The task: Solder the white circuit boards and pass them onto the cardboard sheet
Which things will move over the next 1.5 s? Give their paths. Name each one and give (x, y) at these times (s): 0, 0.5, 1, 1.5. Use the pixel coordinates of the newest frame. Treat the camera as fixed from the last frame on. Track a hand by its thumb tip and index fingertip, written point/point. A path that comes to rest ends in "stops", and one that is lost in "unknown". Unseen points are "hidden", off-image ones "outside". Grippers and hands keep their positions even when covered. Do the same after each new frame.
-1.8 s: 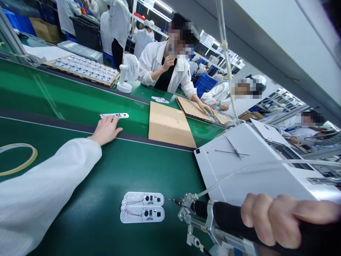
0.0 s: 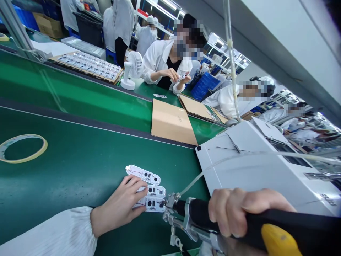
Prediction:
black soldering tool with feed tube: (240, 220) (231, 214) (225, 209) (245, 224)
right hand: outside/(256, 208) (262, 232)/(241, 202) (256, 220)/(239, 199) (302, 232)/(274, 219)

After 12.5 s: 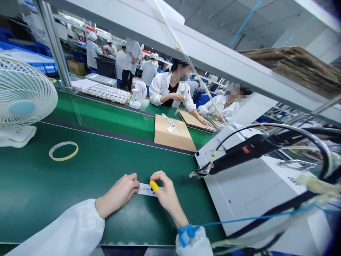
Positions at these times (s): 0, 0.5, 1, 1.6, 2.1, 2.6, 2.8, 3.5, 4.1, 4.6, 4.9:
left hand: (138, 184)/(138, 191) (138, 178)/(141, 183) (137, 181)/(141, 186) (138, 182)/(144, 186) (141, 180)/(142, 185) (141, 179)/(142, 185) (141, 181)/(142, 186) (140, 183)/(142, 186) (137, 186)/(141, 182) stops
right hand: (155, 182)/(154, 185) (145, 180)/(148, 180) (145, 176)/(147, 175) (142, 178)/(145, 179) (144, 185)/(144, 186) (147, 185)/(145, 185) (148, 186)/(146, 185) (148, 189)/(144, 188) (149, 190)/(145, 185) (147, 189)/(144, 186) (146, 189)/(144, 186)

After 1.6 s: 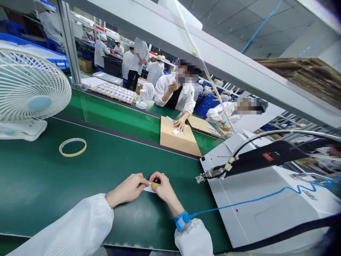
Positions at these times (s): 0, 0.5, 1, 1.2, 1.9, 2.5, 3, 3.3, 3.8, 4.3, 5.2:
left hand: (144, 184)/(149, 189) (147, 183)/(148, 187) (146, 181)/(147, 187) (146, 183)/(147, 188) (146, 185)/(147, 188) (142, 188)/(146, 184) (142, 188)/(147, 182) (143, 188)/(147, 182) (143, 186)/(147, 184) (147, 190)/(153, 192) (143, 195)/(154, 191)
right hand: (147, 180)/(149, 181) (149, 187)/(149, 188) (152, 188)/(151, 187) (153, 188)/(151, 187) (153, 192)/(150, 190) (154, 192)/(150, 187) (152, 191)/(149, 188) (151, 191)/(149, 188) (155, 191)/(151, 186) (160, 193)/(155, 189) (158, 190)/(155, 186)

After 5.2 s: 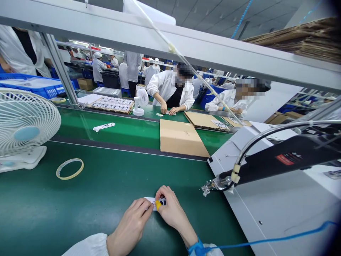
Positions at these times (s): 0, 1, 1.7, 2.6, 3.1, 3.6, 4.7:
white oval circuit board: (104, 127) (104, 127) (104, 127) (139, 128) (144, 129) (144, 179) (139, 178)
left hand: (145, 213)/(157, 207) (145, 214)/(157, 208) (142, 215)/(156, 206) (138, 141)/(137, 137) (143, 131)/(141, 130) (146, 183)/(148, 177) (143, 180)/(148, 186)
right hand: (162, 204)/(158, 201) (153, 196)/(156, 198) (156, 197)/(158, 199) (153, 203)/(154, 204) unknown

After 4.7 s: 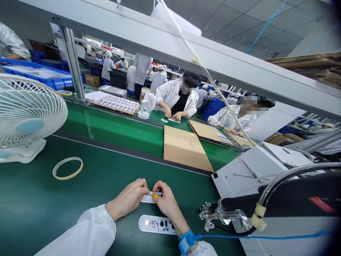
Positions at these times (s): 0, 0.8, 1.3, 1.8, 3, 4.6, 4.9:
white oval circuit board: (152, 197) (150, 194) (151, 194) (157, 193) (168, 190) (175, 197) (178, 200)
left hand: (144, 189)/(149, 197) (144, 190)/(143, 200) (140, 198)/(148, 205) (145, 197)/(147, 198) (145, 198)/(147, 202) (150, 198)/(154, 206) (147, 199)/(157, 202)
right hand: (149, 188)/(153, 190) (149, 189)/(152, 191) (148, 192)/(149, 193) (146, 201)/(145, 202) (151, 200)/(150, 202) unknown

